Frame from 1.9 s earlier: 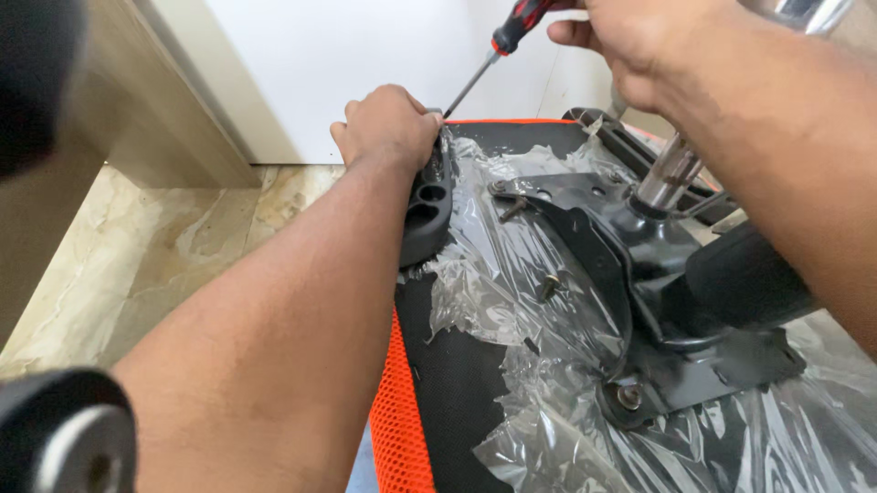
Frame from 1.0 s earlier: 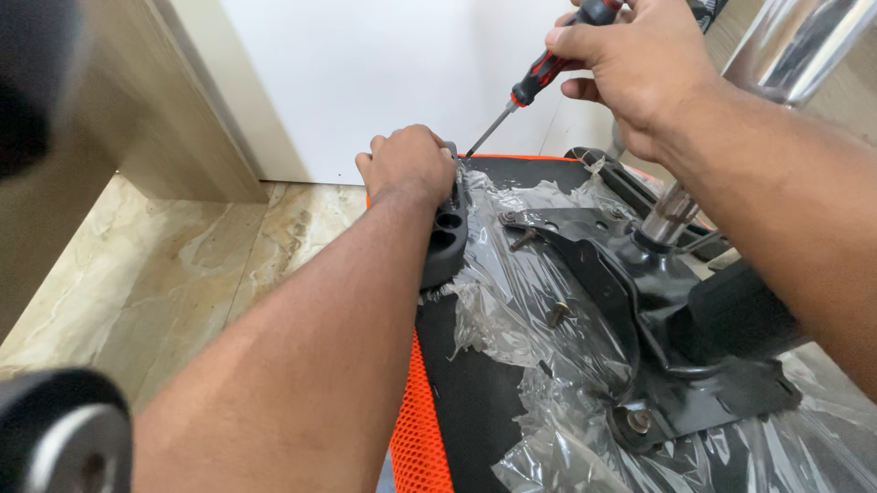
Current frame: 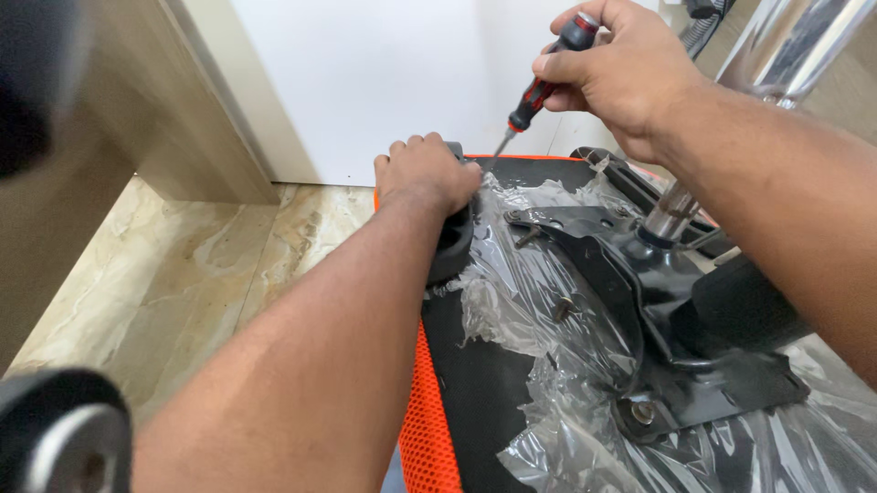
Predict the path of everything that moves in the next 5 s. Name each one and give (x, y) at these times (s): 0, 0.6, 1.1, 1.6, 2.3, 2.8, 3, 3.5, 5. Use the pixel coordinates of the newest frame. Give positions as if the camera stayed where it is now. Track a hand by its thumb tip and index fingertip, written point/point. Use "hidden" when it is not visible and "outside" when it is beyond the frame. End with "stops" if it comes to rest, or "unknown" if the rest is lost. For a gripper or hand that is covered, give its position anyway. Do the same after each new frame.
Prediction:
red and black screwdriver: (528, 108) (529, 110) (501, 75) (507, 81) (506, 81) (497, 78) (493, 79) (489, 85) (505, 90)
left hand: (478, 176)/(435, 155) (471, 203)/(441, 148) (472, 206)/(444, 160) (471, 207)/(443, 166) stops
right hand: (542, 63)/(557, 33) (547, 61)/(567, 27) (516, 35)/outside (526, 40)/(542, 12) (523, 44)/(540, 18) (518, 44)/(526, 3) (516, 50)/(518, 8) (492, 50)/(513, 36) (514, 44)/(545, 43)

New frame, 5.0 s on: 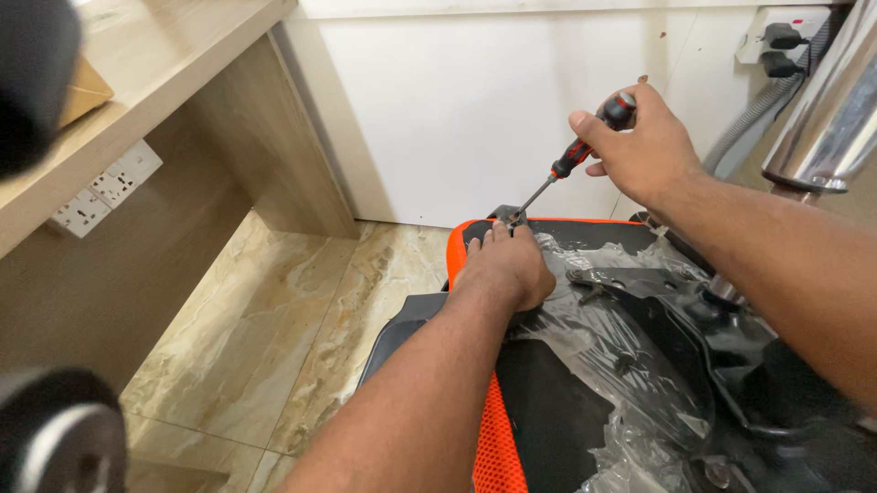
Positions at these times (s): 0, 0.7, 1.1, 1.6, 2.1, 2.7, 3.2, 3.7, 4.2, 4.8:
right hand: (579, 124)/(607, 121) (575, 129)/(606, 124) (577, 154)/(585, 132) (571, 136)/(596, 120) (575, 151)/(588, 133) (573, 163)/(567, 133) (565, 145)/(589, 125) (562, 139)/(595, 127) (565, 135)/(600, 128) (570, 129)/(594, 129)

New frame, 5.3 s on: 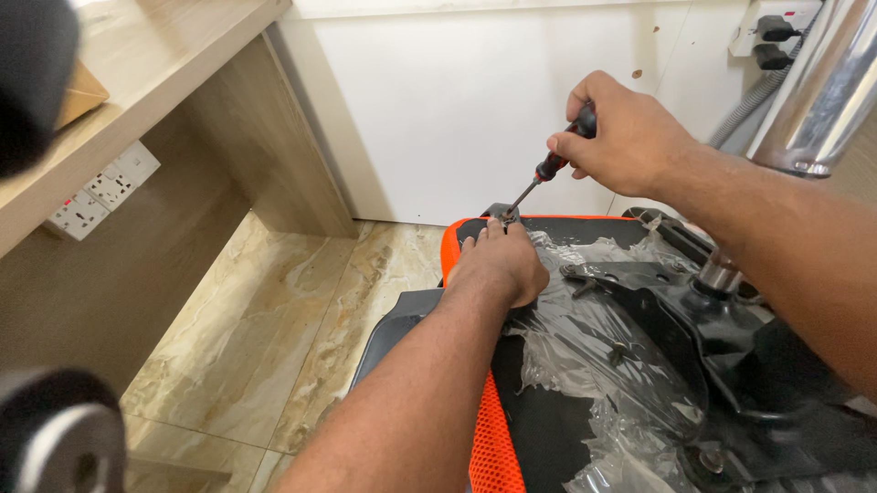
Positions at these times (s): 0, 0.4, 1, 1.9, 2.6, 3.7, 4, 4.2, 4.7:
red and black screwdriver: (551, 166) (554, 164) (559, 170) (542, 144) (535, 147) (535, 149) (534, 150) (535, 150) (542, 156)
right hand: (556, 143)/(579, 122) (564, 138)/(592, 109) (558, 136)/(604, 132) (540, 105)/(558, 105) (541, 113)/(553, 96) (540, 125)/(544, 112) (547, 135)/(538, 112) (541, 130)/(538, 115) (538, 128)/(575, 110)

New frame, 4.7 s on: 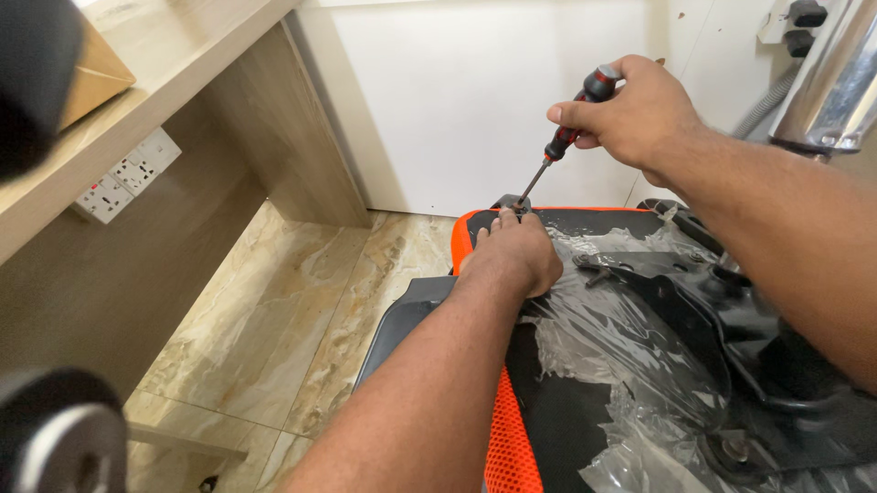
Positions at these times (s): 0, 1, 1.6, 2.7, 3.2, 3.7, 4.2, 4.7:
right hand: (558, 113)/(597, 95) (559, 114)/(560, 96) (552, 108)/(564, 96) (562, 115)/(564, 95) (547, 103)/(564, 102) (563, 128)/(554, 90) (566, 105)/(581, 79) (577, 113)/(575, 86)

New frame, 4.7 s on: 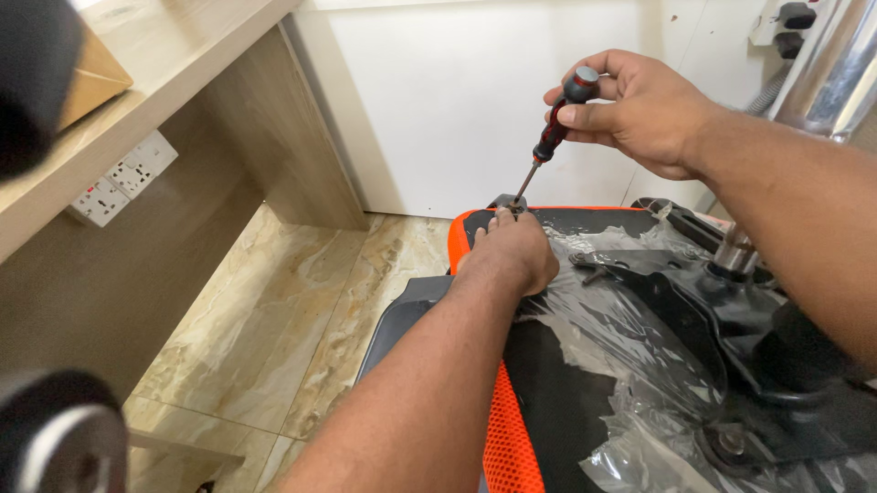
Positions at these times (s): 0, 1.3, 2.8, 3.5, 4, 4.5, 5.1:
red and black screwdriver: (551, 138) (577, 112) (477, 114) (530, 100) (511, 97) (538, 101) (535, 102)
left hand: (530, 251)/(516, 216) (575, 128)/(551, 98) (504, 118)/(473, 116) (551, 125)/(521, 117) (521, 116)/(518, 101) (562, 127)/(522, 118) (547, 122)/(532, 119)
right hand: (569, 114)/(567, 88) (594, 91)/(588, 84) (626, 124)/(628, 118) (628, 118)/(628, 112) (634, 116)/(634, 109) (630, 115)/(631, 106) (627, 119)/(625, 114)

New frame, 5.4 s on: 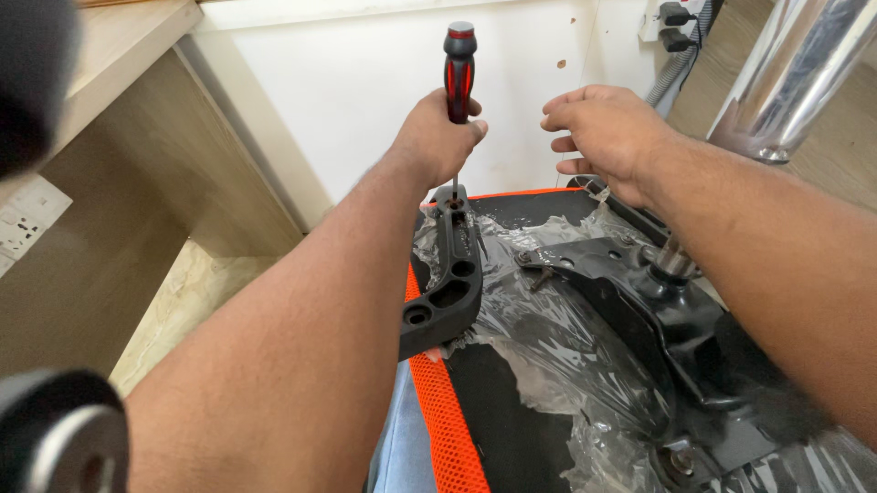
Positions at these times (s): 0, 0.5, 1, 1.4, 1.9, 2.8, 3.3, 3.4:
red and black screwdriver: (458, 110) (455, 108) (460, 109) (454, 108) (432, 111) (439, 111) (461, 88) (472, 97)
left hand: (485, 124)/(470, 112) (470, 134)/(468, 119) (483, 123)/(463, 111) (468, 133)/(451, 130) (452, 134)/(442, 121) (460, 125)/(459, 121) (503, 82)/(461, 110) (513, 93)/(475, 125)
right hand: (548, 123)/(546, 117) (549, 123)/(547, 116) (527, 131)/(527, 131) (532, 132)/(530, 129) (540, 129)/(536, 125) (543, 122)/(538, 120) (514, 148)/(508, 148) (496, 163)/(498, 177)

